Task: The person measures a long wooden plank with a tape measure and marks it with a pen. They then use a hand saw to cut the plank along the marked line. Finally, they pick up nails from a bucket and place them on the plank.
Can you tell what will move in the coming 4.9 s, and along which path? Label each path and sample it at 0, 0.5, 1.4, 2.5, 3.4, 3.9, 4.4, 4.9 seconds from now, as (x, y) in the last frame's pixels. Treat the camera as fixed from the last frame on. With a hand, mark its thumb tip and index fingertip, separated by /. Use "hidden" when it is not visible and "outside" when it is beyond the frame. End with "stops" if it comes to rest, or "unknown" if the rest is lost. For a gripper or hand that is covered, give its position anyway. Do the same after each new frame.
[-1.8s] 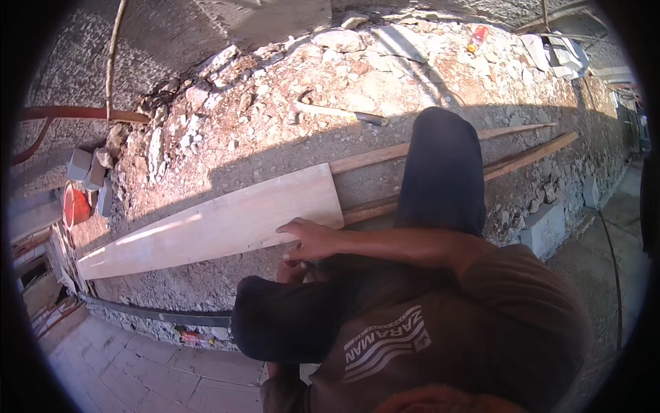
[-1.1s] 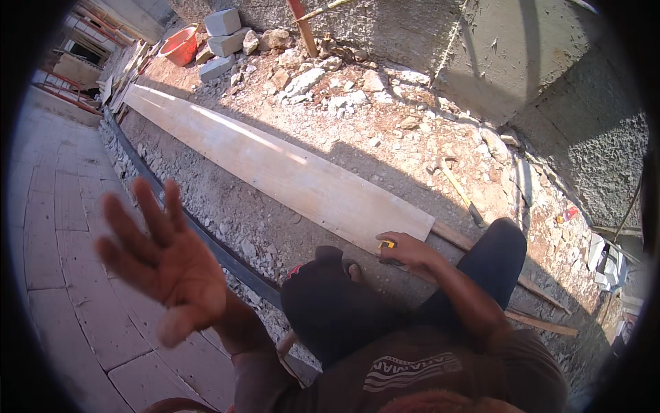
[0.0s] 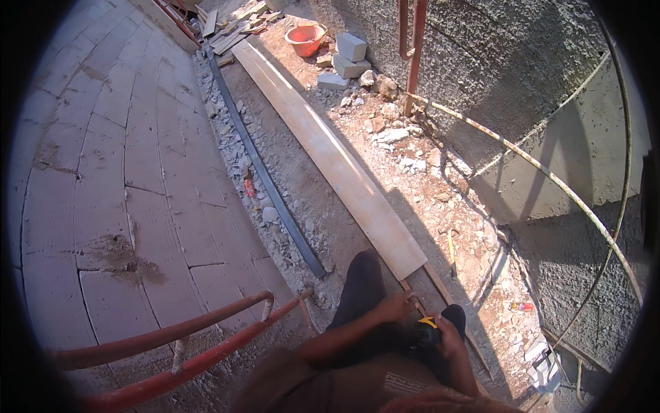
yellow and black tape measure: (428, 327) (413, 305) (312, 138) (197, 98) (251, 29) (253, 41) (250, 30) (230, 29)
left hand: (415, 307)/(414, 297) (348, 254)/(353, 254) (297, 122)/(314, 125) (202, 91)/(204, 96) (254, 27)/(256, 38) (256, 40)/(258, 50) (246, 32)/(254, 38) (229, 35)/(236, 43)
right hand: (438, 315)/(425, 315) (413, 301)/(407, 287) (350, 89)/(350, 85) (337, 105)/(338, 112) (311, 53)/(312, 54) (302, 48)/(301, 47) (250, 23)/(254, 33) (214, 19)/(231, 23)

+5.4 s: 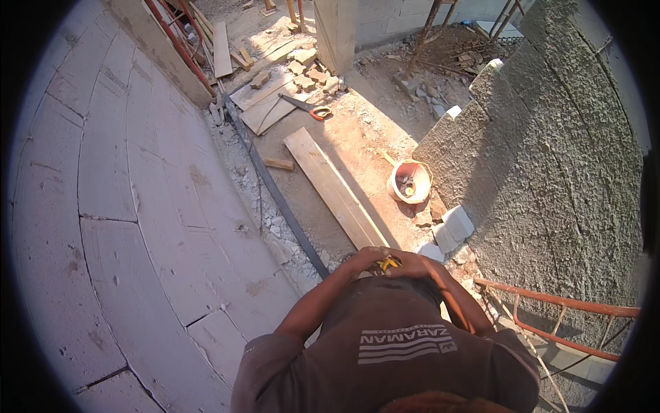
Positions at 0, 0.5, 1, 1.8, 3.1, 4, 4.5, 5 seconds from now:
yellow and black tape measure: (389, 265) (451, 320) (438, 320) (448, 355) (401, 279) (397, 274) (398, 272) (429, 309)
left hand: (388, 250)/(388, 258) (297, 176)/(302, 181) (382, 236)/(375, 241) (357, 216)/(352, 221) (339, 228)/(336, 222) (320, 237)/(315, 234) (305, 242)/(301, 240) (349, 227)/(346, 225)
right hand: (389, 274)/(379, 250) (447, 324)/(442, 311) (430, 316)/(430, 317) (439, 354)/(443, 348) (396, 276)/(402, 276) (391, 271)/(396, 273) (389, 270)/(396, 271) (419, 312)/(425, 308)

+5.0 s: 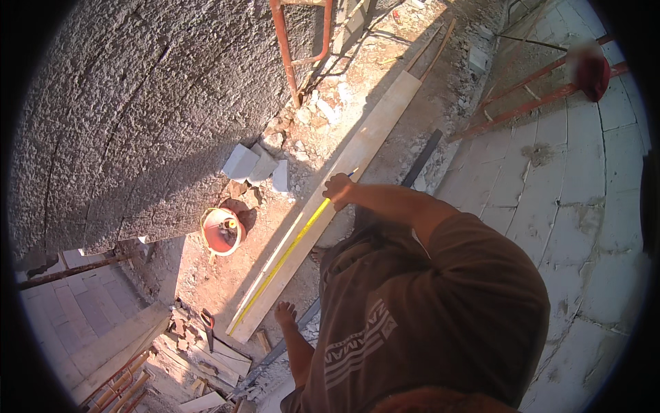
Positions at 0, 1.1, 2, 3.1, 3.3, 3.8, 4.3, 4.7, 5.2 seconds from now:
yellow and black tape measure: (332, 193) (397, 62) (438, 26) (437, 33) (430, 38) (424, 46) stops
blue pen: (353, 172) (409, 52) (445, 20) (440, 26) (437, 29) (428, 37) (420, 45) (420, 43) (423, 49)
left hand: (281, 301)/(281, 300) (354, 148)/(350, 154) (413, 73)/(405, 78) (429, 56)/(424, 58) (413, 62)/(408, 64) (395, 79)/(390, 82) (401, 78)/(396, 78) stops
right hand: (338, 206)/(332, 197) (398, 65)/(393, 62) (444, 30)/(435, 28) (438, 35)/(431, 35) (431, 40)/(424, 40) (425, 48)/(421, 50) stops

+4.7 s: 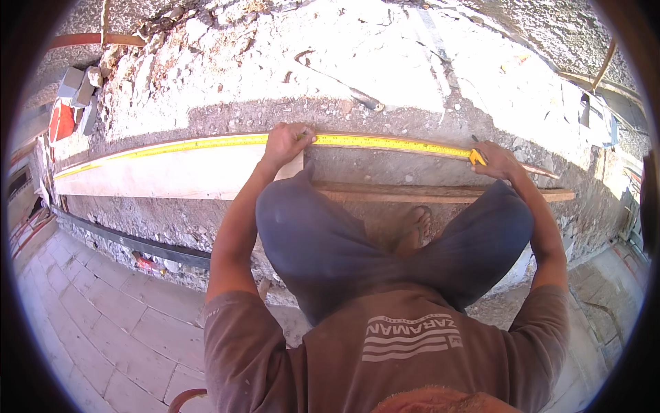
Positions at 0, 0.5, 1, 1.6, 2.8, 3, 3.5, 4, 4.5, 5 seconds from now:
yellow and black tape measure: (480, 159) (467, 165) (401, 166) stops
blue pen: (476, 140) (457, 154) (430, 172) (371, 157) (352, 162) (353, 162) (354, 159) (353, 161) (355, 162) (378, 151)
right hand: (477, 171)/(473, 144) (471, 172)/(470, 147) (417, 139)/(411, 144) (365, 151)/(364, 156) (345, 161)/(346, 153) (345, 161)/(345, 154) (346, 160)/(346, 153) (345, 161)/(346, 154) (344, 161)/(346, 156) (365, 160)/(366, 149)

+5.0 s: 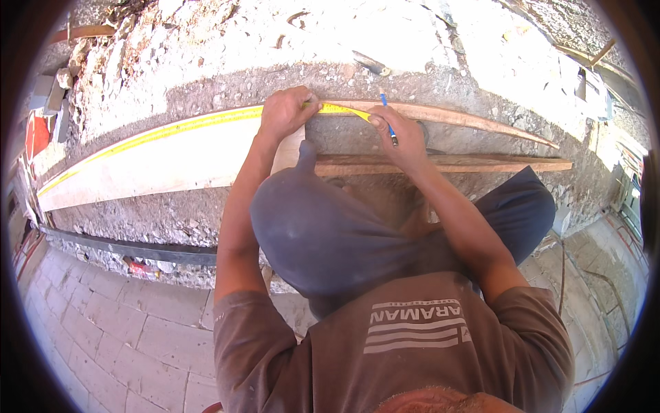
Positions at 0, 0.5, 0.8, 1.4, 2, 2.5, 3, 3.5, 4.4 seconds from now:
yellow and black tape measure: (418, 134) (410, 140) (406, 144) (414, 162) (481, 143) (511, 151) (501, 153) (498, 147) (498, 145)
blue pen: (389, 119) (400, 128) (404, 119) hidden hidden (488, 122) (493, 120) (491, 117) (498, 112)
left hand: (320, 105)/(307, 105) (310, 140)/(313, 128) (297, 148)/(297, 135) (282, 157)/(274, 152) (276, 160)/(271, 154) (280, 158)/(279, 152) (297, 111)/(297, 107) (302, 109)/(299, 107) (307, 105)/(303, 102)
right hand: (375, 128)/(374, 117) (395, 148)/(397, 128) (402, 153)/(397, 130) (387, 159)/(382, 150) (461, 137)/(457, 134) (492, 146)/(486, 136) (488, 138)/(486, 136) (484, 131)/(484, 133) (487, 127)/(487, 128)

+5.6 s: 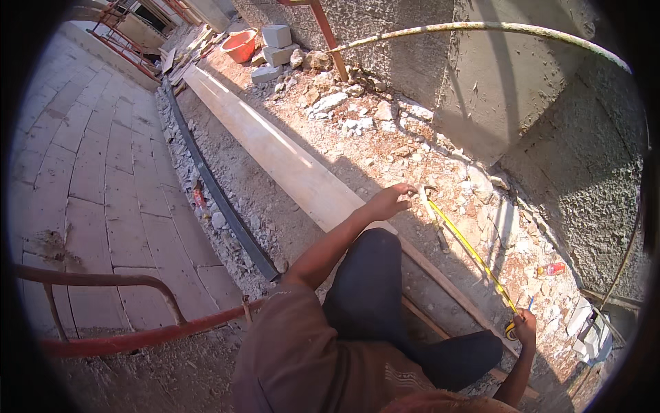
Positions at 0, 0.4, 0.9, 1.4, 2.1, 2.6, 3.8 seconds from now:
yellow and black tape measure: (514, 329) (513, 368) outside (252, 330) (204, 260) (247, 259) (154, 95)
blue pen: (529, 307) (537, 334) (525, 360) (290, 141) hidden hidden hidden
left hand: (409, 207)/(412, 197) (417, 257)/(421, 251) (443, 348)/(448, 333) (217, 259)/(306, 268) (200, 234)/(213, 246) (231, 221)/(253, 238) (158, 87)/(160, 95)
right hand: (516, 317)/(514, 316) (518, 348)/(515, 349) (492, 395)/(486, 391) (202, 217)/(265, 175) (486, 137)/(492, 145) (325, 27)/(335, 33) unknown

